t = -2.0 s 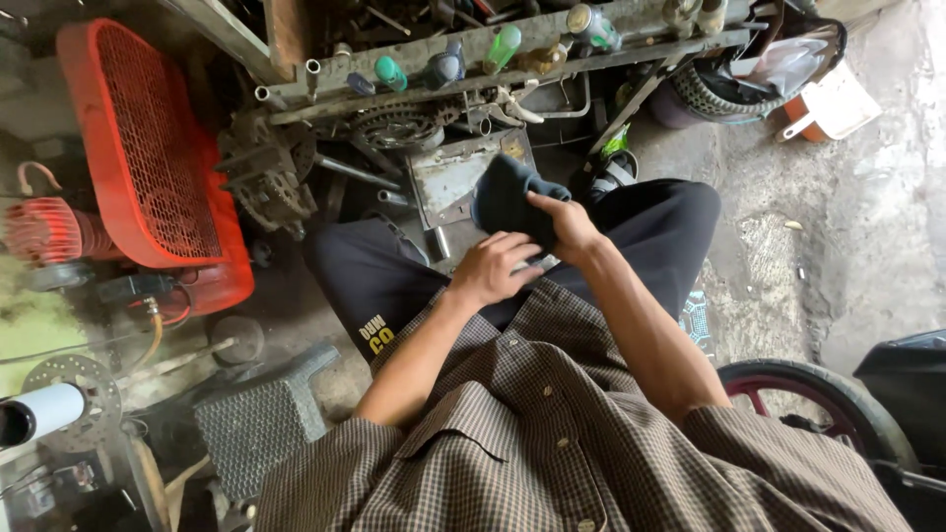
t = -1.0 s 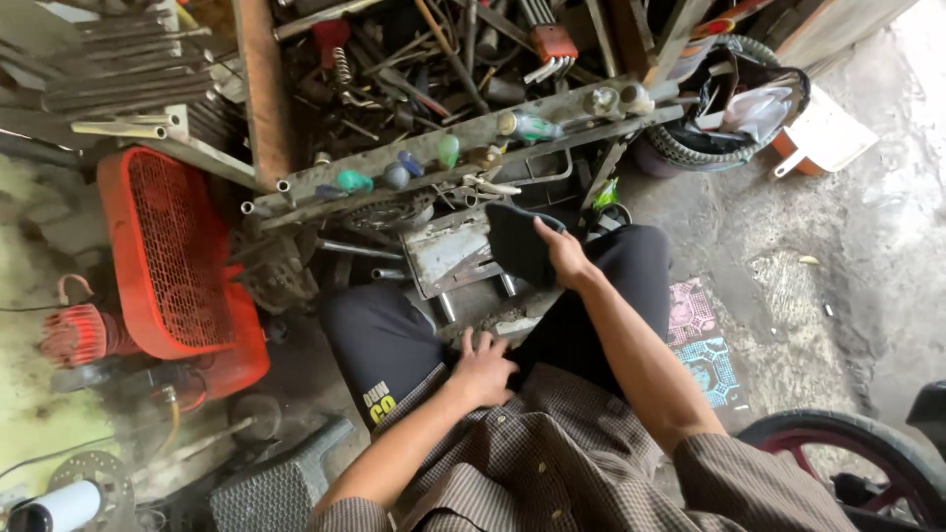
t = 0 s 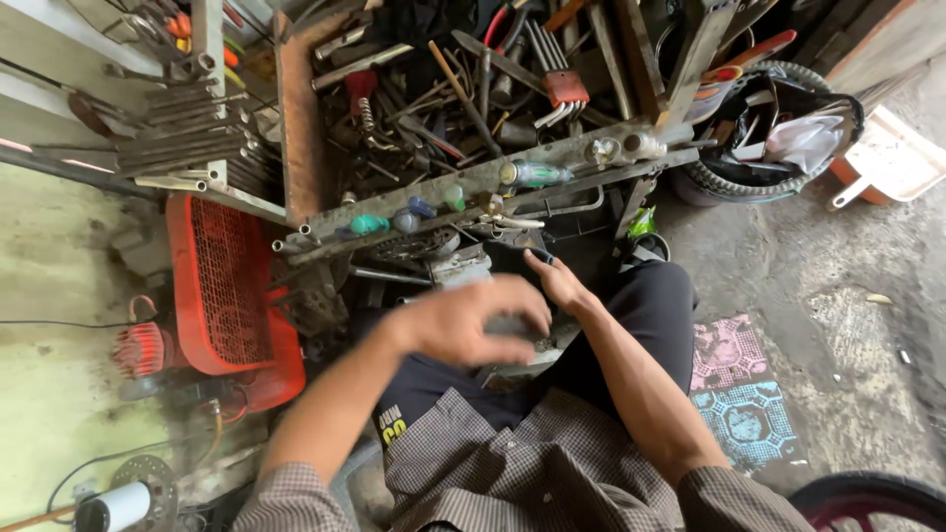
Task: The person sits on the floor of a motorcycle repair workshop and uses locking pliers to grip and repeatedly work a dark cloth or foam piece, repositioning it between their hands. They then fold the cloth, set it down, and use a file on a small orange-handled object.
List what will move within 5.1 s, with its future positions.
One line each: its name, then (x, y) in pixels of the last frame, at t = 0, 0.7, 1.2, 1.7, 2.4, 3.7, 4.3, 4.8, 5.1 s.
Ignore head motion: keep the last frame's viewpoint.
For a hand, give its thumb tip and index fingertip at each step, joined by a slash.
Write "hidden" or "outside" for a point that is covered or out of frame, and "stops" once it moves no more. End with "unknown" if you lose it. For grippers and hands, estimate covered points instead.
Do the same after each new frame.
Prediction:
dark cloth: (516, 266) (524, 266) (531, 266) (531, 265) (524, 274) (464, 339) (468, 379) (486, 384) (490, 362)
hex key set in orange holder: (563, 86) (548, 97) (530, 57) outside (349, 243) (468, 310) (481, 311) (480, 313) (472, 307)
left hand: (527, 362)/(539, 332) (543, 96)/(580, 82) (560, 100)/(567, 108) outside (282, 265)/(278, 209) (443, 318)/(441, 309) (433, 325)/(434, 316) (429, 318)/(430, 312) (424, 301)/(428, 298)
right hand: (527, 251)/(518, 267) (532, 246)/(528, 273) (536, 245)/(527, 266) (538, 243)/(528, 265) (545, 251)/(521, 258) (446, 344)/(463, 349) (465, 315)/(435, 335) (496, 334)/(488, 351) (486, 343)/(494, 347)

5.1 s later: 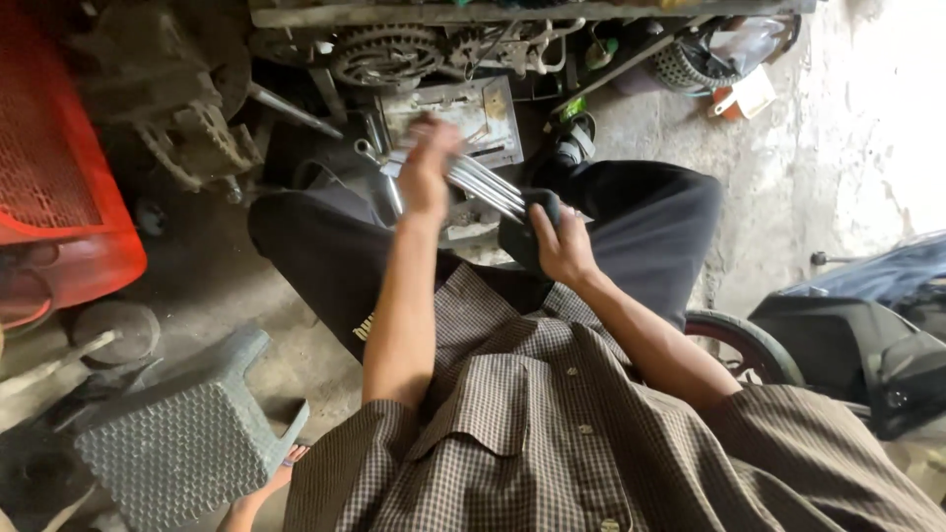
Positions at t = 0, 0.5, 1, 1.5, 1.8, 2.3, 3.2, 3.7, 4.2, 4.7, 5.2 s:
dark cloth: (528, 229) (507, 163) (483, 222) (494, 245) (538, 151) (536, 114) (597, 180) (557, 151) (535, 146) (546, 177) (600, 137)
hex key set in orange holder: (451, 166) (443, 167) (422, 159) (459, 113) (447, 105) (550, 155) (537, 170) (538, 185) (499, 196) (519, 193) (561, 166)
left hand: (458, 137)/(460, 136) (440, 134)/(441, 130) (421, 127)/(410, 114) (519, 182)/(520, 147) (481, 158)/(467, 144) (518, 198)/(503, 170) (493, 203)/(498, 184) (487, 207)/(495, 192) (502, 202)/(486, 192) (494, 210)/(499, 201) (524, 194)/(519, 184)
right hand: (535, 205)/(531, 213) (543, 164)/(499, 193) (495, 174)/(484, 203) (513, 183)/(485, 197) (594, 147)/(540, 136) (619, 128)/(567, 125) (620, 143)/(598, 154) (569, 153)/(565, 159) (509, 200)/(506, 162) (536, 178)/(539, 191) (607, 121)/(574, 130)

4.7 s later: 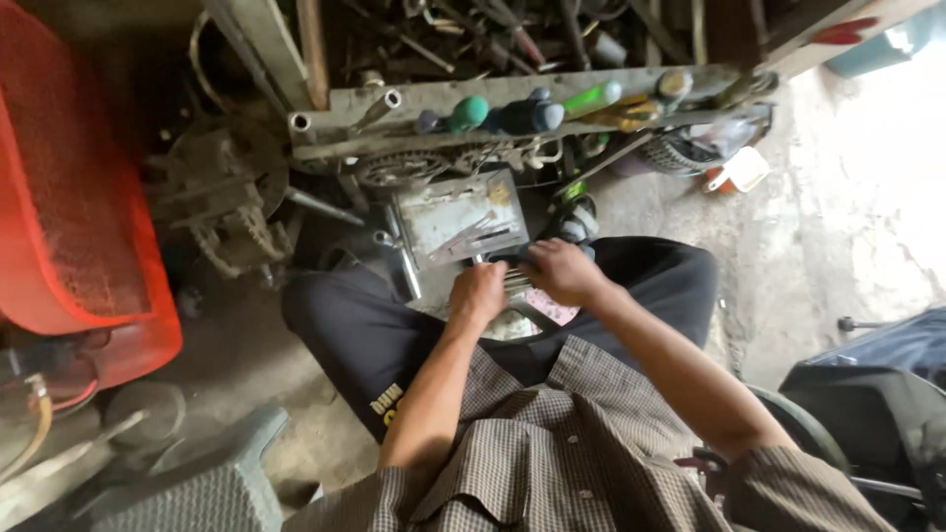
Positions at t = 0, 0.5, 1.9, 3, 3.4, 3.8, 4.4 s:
dark cloth: (541, 259) (588, 220) (523, 234) (573, 298) (554, 309) (542, 312) (539, 317)
hex key set in orange holder: (517, 273) (555, 247) (549, 242) (531, 251) (525, 266) (524, 276) (524, 280)
left hand: (495, 289)/(499, 280) (522, 273)/(516, 264) (538, 299)/(535, 303) (513, 261)/(496, 257) (513, 277)/(508, 250) (525, 280)/(532, 254) (526, 283)/(529, 262)
right hand: (532, 260)/(536, 270) (592, 206)/(564, 215) (593, 204)/(549, 210) (573, 241)/(559, 256) (543, 275)/(545, 276) (526, 281)/(523, 285) (525, 283)/(539, 292)

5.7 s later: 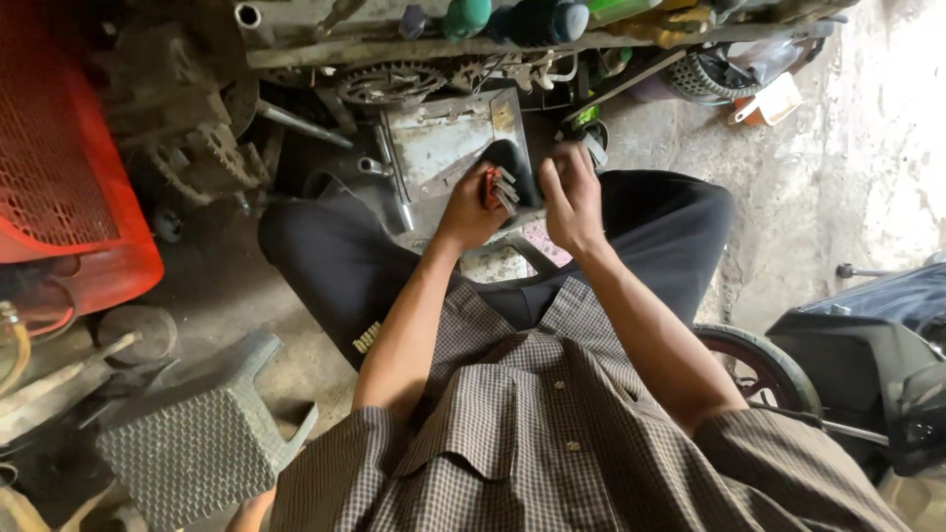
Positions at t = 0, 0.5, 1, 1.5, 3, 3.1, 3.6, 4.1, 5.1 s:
dark cloth: (507, 166) (482, 190) (471, 200) (464, 180) (458, 171) (458, 166) (454, 168) (459, 181) (447, 180)
hex key set in orange holder: (497, 189) (481, 219) (472, 224) (475, 207) (468, 199) (466, 197) (460, 199) (460, 210) (439, 204)
long silver hex key: hidden hidden hidden hidden hidden hidden (481, 213) (490, 239) (623, 15)
left hand: (512, 207)/(507, 178) (486, 230)/(476, 205) (475, 221)/(466, 201) (471, 212)/(462, 190) (470, 196)/(458, 184) (471, 194)/(458, 184) (463, 201)/(452, 188) (461, 201)/(451, 189) (459, 200)/(437, 187)
right hand: (544, 166)/(541, 155) (497, 238)/(501, 257) (491, 227)/(495, 253) (479, 211)/(482, 231) (489, 194)/(489, 228) (486, 198)/(489, 234) (499, 199)/(507, 235) (513, 228)/(525, 243) (632, 118)/(614, 137)

